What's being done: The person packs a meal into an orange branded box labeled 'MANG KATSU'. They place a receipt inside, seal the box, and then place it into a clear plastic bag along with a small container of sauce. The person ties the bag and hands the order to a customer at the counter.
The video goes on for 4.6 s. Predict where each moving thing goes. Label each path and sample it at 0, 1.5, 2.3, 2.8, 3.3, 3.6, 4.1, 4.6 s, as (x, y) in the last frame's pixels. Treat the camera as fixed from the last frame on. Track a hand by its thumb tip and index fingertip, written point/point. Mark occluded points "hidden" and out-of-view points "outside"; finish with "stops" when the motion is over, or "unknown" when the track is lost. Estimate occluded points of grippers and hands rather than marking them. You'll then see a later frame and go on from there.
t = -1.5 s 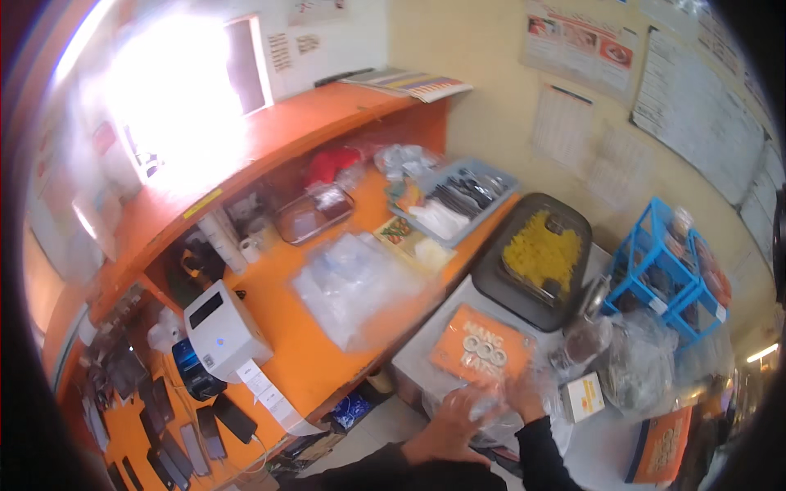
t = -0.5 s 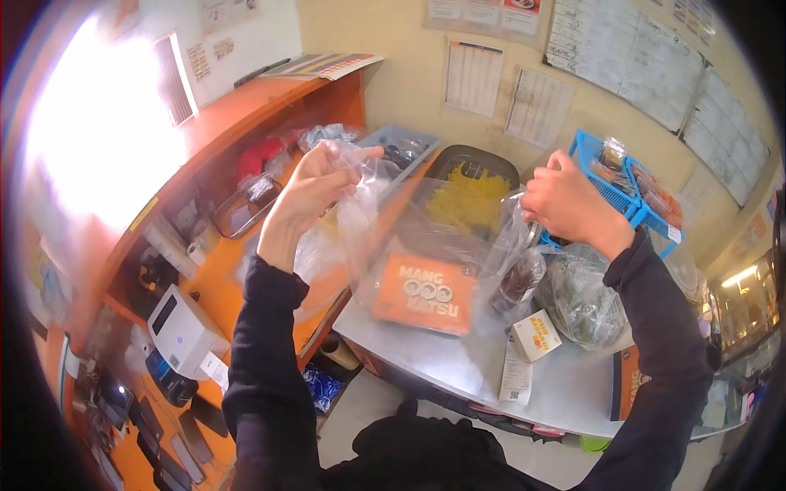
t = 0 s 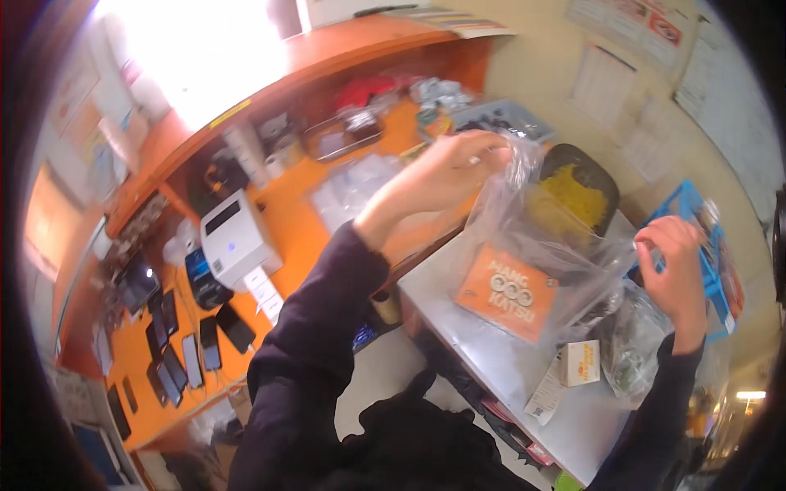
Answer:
orange MANG KATSU meal box with black tray: (644, 446) (644, 446) (644, 446) (644, 446) (631, 446) (629, 444) (627, 450) (638, 444)
clear plastic carrier bag: (534, 258) (553, 261) stops
small white label sticker: hidden (326, 359) (587, 458) (674, 457) (619, 472) (632, 461) (653, 441) (692, 418)
white strip of printed labels: (264, 295) (284, 316) hidden hidden (388, 424) stops
left hand: (501, 155)/(503, 151) (320, 348)/(319, 346) (386, 307)/(378, 292) (606, 488)/(628, 454) (614, 424)/(612, 408) (618, 416)/(615, 405) (609, 437)/(617, 421) (625, 413)/(635, 396)
right hand: (653, 250)/(656, 248) (334, 356)/(329, 345) (425, 370)/(426, 358) (662, 480)/(671, 462) (590, 490)/(612, 478) (593, 478)/(617, 465) (611, 451)/(644, 446) (665, 427)/(686, 425)

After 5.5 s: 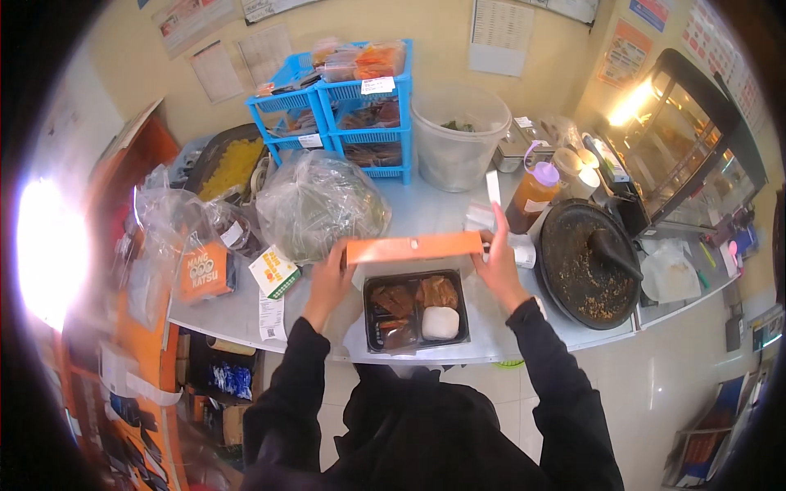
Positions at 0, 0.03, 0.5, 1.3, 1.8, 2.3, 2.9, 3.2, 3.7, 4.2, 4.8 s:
orange MANG KATSU meal box with black tray: (414, 290) (415, 287) (421, 303) (418, 308) (419, 316) (418, 319) (412, 323) (412, 323) (411, 325) (415, 327) (413, 320)
small white label sticker: (494, 188) (491, 179) (494, 246) (477, 318) (471, 344) (467, 349) (468, 343) (471, 348) (471, 351) (475, 354) (454, 358)
left hand: (359, 261)/(353, 241) (360, 254)/(354, 234) (363, 311)/(373, 300) (395, 344)/(382, 335) (370, 353)/(377, 350) (371, 360)/(378, 356) (371, 368)/(375, 364) (370, 372)/(374, 364) (373, 373)/(374, 367) (374, 374)/(375, 370) (379, 348)/(363, 334)
right hand: (473, 249)/(499, 209) (472, 243)/(497, 200) (479, 295)/(483, 265) (470, 344)/(479, 325) (483, 354)/(475, 353) (476, 364)/(476, 359) (467, 359)/(474, 352) (470, 362)/(478, 354) (476, 360)/(478, 357) (484, 363)/(481, 359) (463, 355)/(504, 337)

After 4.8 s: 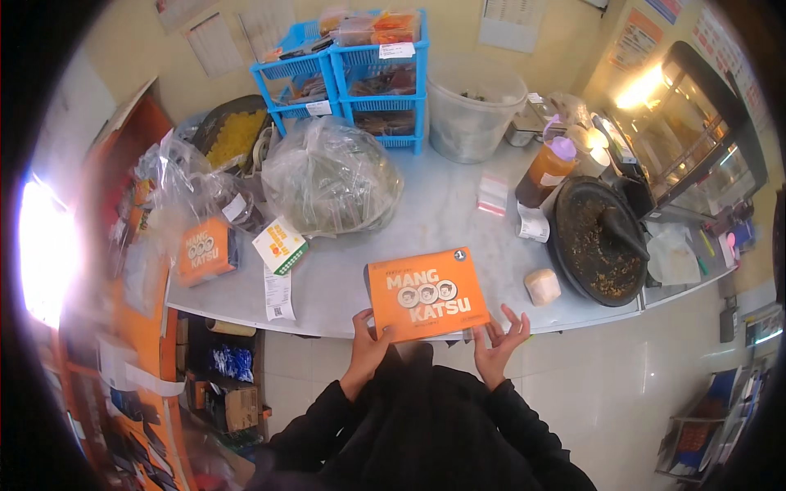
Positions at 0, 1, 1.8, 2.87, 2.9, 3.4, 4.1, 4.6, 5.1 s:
orange MANG KATSU meal box with black tray: (427, 295) (426, 278) (298, 263) (111, 203) (107, 208) (157, 253) (131, 288) (212, 271) (208, 259)
clear plastic carrier bag: (188, 212) (188, 212) (188, 212) (189, 260) (186, 261) (192, 276) (174, 234) (175, 260) (157, 250)
small white label sticker: (468, 334) (438, 307) hidden hidden hidden hidden hidden hidden hidden
left hand: (391, 326)/(372, 312) (388, 301)/(369, 287) (164, 293)/(184, 260) (150, 244)/(138, 228) (145, 248)/(135, 233) (121, 270)/(126, 260) (120, 289)/(122, 272) (144, 294)/(141, 268) (126, 272)/(128, 238)
right hand: (477, 330)/(519, 311) (436, 309)/(442, 309) (333, 280)/(339, 254) (128, 183)/(134, 182) (126, 186)/(131, 186) (170, 222)/(169, 228) (138, 246)/(139, 248) (217, 251)/(226, 251) (214, 255)/(229, 231)

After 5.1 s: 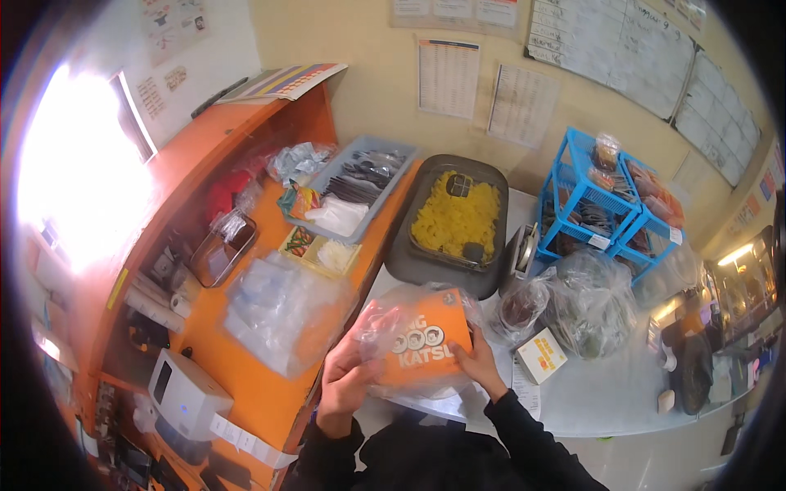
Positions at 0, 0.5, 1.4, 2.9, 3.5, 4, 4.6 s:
orange MANG KATSU meal box with black tray: (418, 339) (422, 337) (427, 339) (457, 343) (457, 343) (467, 340) (196, 416)
clear plastic carrier bag: (408, 334) (430, 343) (496, 341) (471, 340) (477, 347) (475, 296) (179, 291)
small white and yellow carton: (540, 356) (540, 356) hidden (432, 311) (488, 347) (483, 323) hidden
left hand: (376, 369)/(373, 310) (437, 364)/(436, 332) (449, 368)/(468, 350) (377, 339)/(380, 297) (509, 333)/(489, 282) (372, 120)/(379, 111) unknown
right hand: (451, 345)/(467, 321) (487, 349)/(490, 342) (525, 292)/(519, 276) (435, 348)/(432, 302) (520, 319)/(521, 300) (526, 361)/(525, 350) (595, 447)/(556, 304)

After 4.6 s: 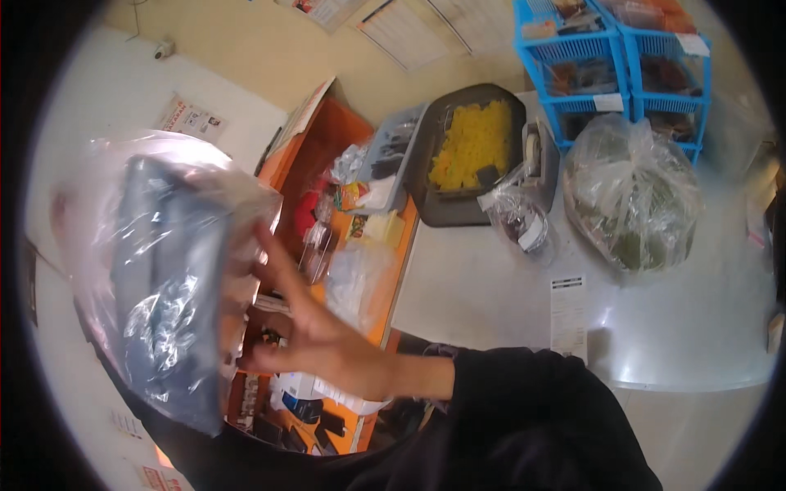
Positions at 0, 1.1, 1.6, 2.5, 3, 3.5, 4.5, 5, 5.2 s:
orange MANG KATSU meal box with black tray: (178, 292) (399, 267) (451, 297) (416, 293) stops
clear plastic carrier bag: (172, 264) (374, 258) (424, 307) (431, 275) (410, 282) (413, 286) (346, 263) (330, 257) (325, 255)
small white and yellow carton: hidden (400, 262) (463, 308) hidden hidden hidden (358, 284) stops
left hand: (86, 211)/(93, 204) (333, 259)/(326, 241) (423, 288)/(425, 274) (400, 298)/(415, 283) (377, 282)/(392, 269) (375, 281)/(396, 277) (339, 255)/(332, 247) (302, 279)/(311, 279) (305, 274)/(312, 277)
right hand: (258, 343)/(268, 231) (350, 273)/(362, 226) (386, 312)/(386, 283) (430, 306)/(428, 286) (420, 283)/(421, 274) (444, 260)/(438, 258) (314, 172)/(333, 175) (411, 169)/(412, 166) (409, 168)/(412, 164)

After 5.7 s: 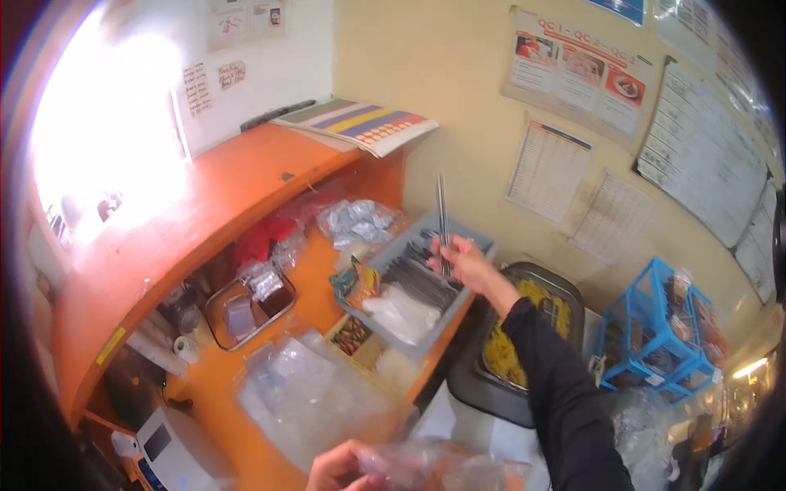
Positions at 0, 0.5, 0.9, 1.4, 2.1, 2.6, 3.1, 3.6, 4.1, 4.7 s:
clear plastic carrier bag: (436, 466) outside outside outside outside outside (469, 486) (476, 482) (479, 478) outside
wrapped black chopsticks: (442, 225) (523, 439) (469, 428) (518, 482) (518, 482) (518, 482) (518, 482) hidden hidden hidden
left hand: (381, 476)/(383, 462) (410, 489)/(414, 454) (440, 482)/(449, 455) (431, 471)/(444, 446) outside/(479, 468) outside (426, 480)/(432, 462) (465, 467)/(468, 455) (467, 454)/(468, 438) (488, 482)/(483, 461)
right hand: (441, 249)/(434, 243) (460, 488)/(447, 477) (499, 439)/(494, 428) (560, 474)/(563, 439) (622, 469)/(620, 450) outside/(615, 459) (505, 479)/(502, 457) (508, 461)/(505, 449) (493, 488)/(520, 468) (495, 479)/(479, 475)

